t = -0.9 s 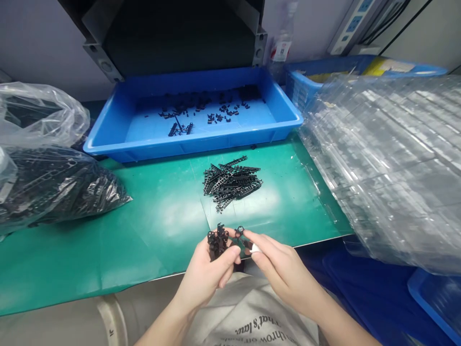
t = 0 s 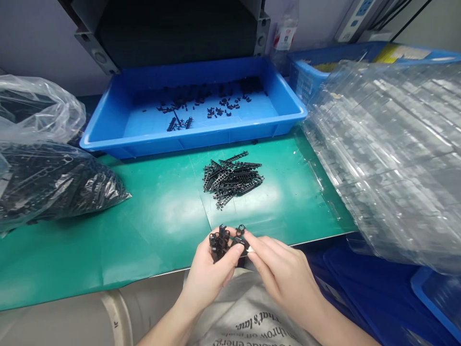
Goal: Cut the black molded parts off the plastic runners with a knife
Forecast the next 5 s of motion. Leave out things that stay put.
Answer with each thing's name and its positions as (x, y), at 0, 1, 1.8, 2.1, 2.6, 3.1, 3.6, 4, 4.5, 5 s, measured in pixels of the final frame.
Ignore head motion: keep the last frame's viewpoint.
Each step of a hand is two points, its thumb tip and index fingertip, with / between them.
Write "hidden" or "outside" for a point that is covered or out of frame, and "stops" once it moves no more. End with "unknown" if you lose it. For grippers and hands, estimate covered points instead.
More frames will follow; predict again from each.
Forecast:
white-handled craft knife: (250, 250) (276, 241) (264, 231) (253, 246) (252, 249) (254, 242) (270, 245) (259, 225) (257, 232) (249, 251)
bunch of black plastic strips: (223, 243) (223, 193) (227, 240) (225, 239) (225, 241) (221, 237) (221, 195) (215, 235) (219, 241) (219, 242)
left hand: (243, 242)/(237, 239) (223, 194)/(226, 192) (247, 242)/(244, 243) (242, 241)/(238, 236) (241, 242)/(238, 238) (238, 233)/(235, 235) (221, 193)/(221, 195) (227, 236)/(222, 245) (242, 249)/(238, 259) (238, 245)/(227, 272)
right hand: (254, 252)/(240, 234) (262, 236)/(253, 223) (253, 232)/(241, 226) (258, 248)/(241, 231) (255, 252)/(241, 233) (260, 244)/(244, 226) (258, 241)/(248, 228) (243, 219)/(236, 220) (241, 233)/(233, 234) (252, 251)/(236, 234)

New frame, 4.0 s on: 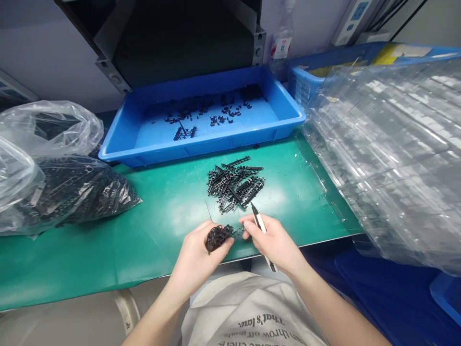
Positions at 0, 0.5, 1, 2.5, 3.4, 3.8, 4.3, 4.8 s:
white-handled craft knife: (261, 227) (258, 234) (251, 251) hidden (279, 249) (283, 237) (271, 249) (255, 252)
bunch of black plastic strips: (218, 236) (223, 242) (222, 243) outside hidden hidden hidden hidden
bunch of black plastic strips: hidden hidden hidden hidden hidden (249, 217) (252, 248) (244, 247)
left hand: (230, 237)/(225, 246) (244, 249)/(241, 259) (240, 246)/(230, 271) outside (226, 196)/(231, 192) (233, 218)/(239, 215) (251, 253)/(248, 245) (248, 248)/(244, 243)
right hand: (245, 221)/(239, 223) (243, 234)/(236, 235) (254, 252)/(238, 236) unknown

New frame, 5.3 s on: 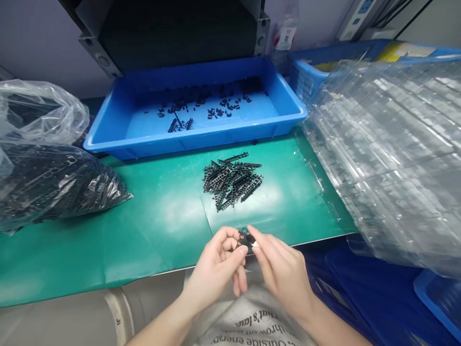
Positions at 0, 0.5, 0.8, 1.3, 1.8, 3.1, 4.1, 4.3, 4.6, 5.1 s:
white-handled craft knife: (254, 244) (275, 241) (260, 230) (250, 250) (247, 253) (271, 231) (254, 252) (252, 252) (252, 248) (277, 246)
bunch of black plastic strips: (244, 241) (221, 208) (214, 259) (224, 250) (224, 250) (219, 263) (229, 251) (229, 250) (230, 247) (228, 212)
left hand: (245, 242)/(240, 242) (223, 206)/(220, 210) (227, 252)/(223, 263) (237, 251)/(235, 244) (236, 247)/(233, 246) (238, 257)/(236, 260) (242, 247)/(240, 244) (242, 244)/(239, 242) (242, 241)/(239, 240) (221, 208)/(220, 208)
right hand: (260, 245)/(248, 228) (261, 237)/(254, 223) (244, 228)/(238, 226) (251, 253)/(235, 236) (249, 255)/(235, 239) (254, 227)/(248, 230) (258, 254)/(242, 238) (257, 253)/(241, 237) (257, 250)/(242, 234) (264, 239)/(255, 225)

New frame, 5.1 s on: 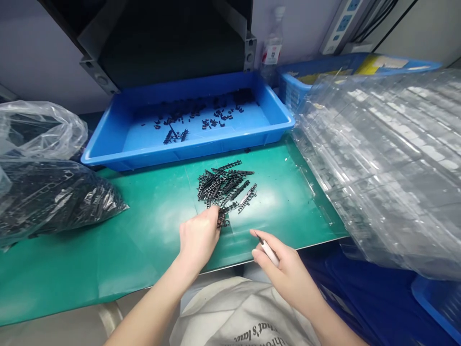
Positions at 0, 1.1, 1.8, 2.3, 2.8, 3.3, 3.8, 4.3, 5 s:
white-handled craft knife: (269, 253) (243, 263) (245, 253) (263, 254) (247, 247) (238, 265) (239, 262) (247, 251) (263, 237)
bunch of black plastic strips: (223, 220) (216, 260) (216, 253) (207, 217) (217, 265) (214, 260) (217, 258) (214, 245) (213, 255)
left hand: (215, 217)/(214, 217) (233, 257)/(232, 249) (232, 247)/(230, 248) (207, 216)/(206, 214) (232, 269)/(229, 266) (227, 259)/(225, 254) (229, 256)/(227, 253) (226, 242)/(222, 243) (226, 250)/(222, 259)
right hand: (256, 247)/(249, 233) (246, 265)/(232, 247) (251, 255)/(236, 239) (251, 251)/(244, 234) (232, 249)/(229, 255) (241, 267)/(227, 247) (244, 264)/(231, 246) (251, 253)/(236, 237) (248, 239)/(241, 229)

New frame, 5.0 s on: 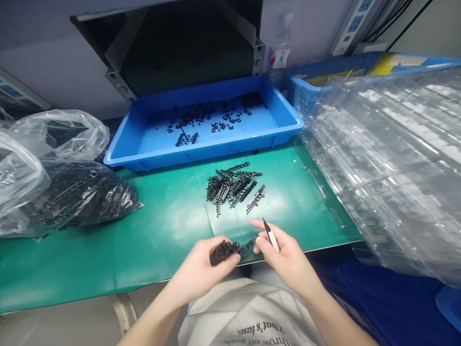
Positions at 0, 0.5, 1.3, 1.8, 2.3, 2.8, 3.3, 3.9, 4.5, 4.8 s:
white-handled craft knife: (272, 237) (254, 255) (249, 260) (252, 251) (272, 254) (262, 238) (260, 241) (250, 257) (247, 260) (246, 259)
bunch of black plastic strips: (223, 253) (222, 253) (225, 254) (228, 244) (216, 202) (216, 263) (229, 256) (223, 249) stops
left hand: (235, 248)/(231, 257) (240, 255)/(239, 253) (239, 254)/(237, 253) (238, 241)/(235, 240) (217, 205)/(215, 203) (230, 262)/(227, 265) (244, 263)/(242, 257) (237, 248)/(237, 246) (236, 251)/(237, 248) (235, 250)/(235, 250)
right hand: (257, 238)/(249, 229) (254, 256)/(239, 241) (253, 262)/(239, 247) (259, 254)/(245, 237) (261, 250)/(254, 234) (243, 235)/(243, 239) (243, 240)/(244, 247) (254, 258)/(240, 243) (251, 261)/(238, 244) (251, 262)/(237, 243)

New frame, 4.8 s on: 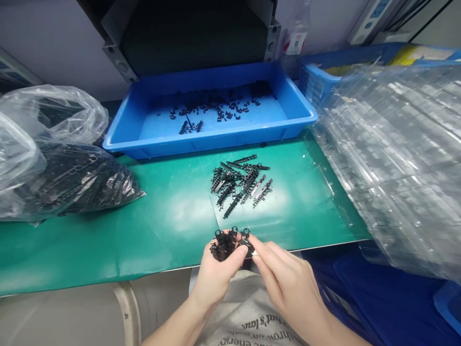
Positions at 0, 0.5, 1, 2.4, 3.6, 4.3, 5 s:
white-handled craft knife: (254, 253) hidden hidden (298, 253) (264, 257) stops
bunch of black plastic strips: (227, 244) (65, 230) hidden hidden hidden hidden hidden
pile of black plastic strips: (240, 183) (240, 183) (240, 183) (247, 205) (240, 209) stops
left hand: (243, 243)/(242, 243) (97, 215)/(88, 208) (67, 130)/(56, 112) (267, 208)/(264, 208) (254, 252)/(253, 251) (253, 250)/(247, 256) (254, 253)/(251, 255)

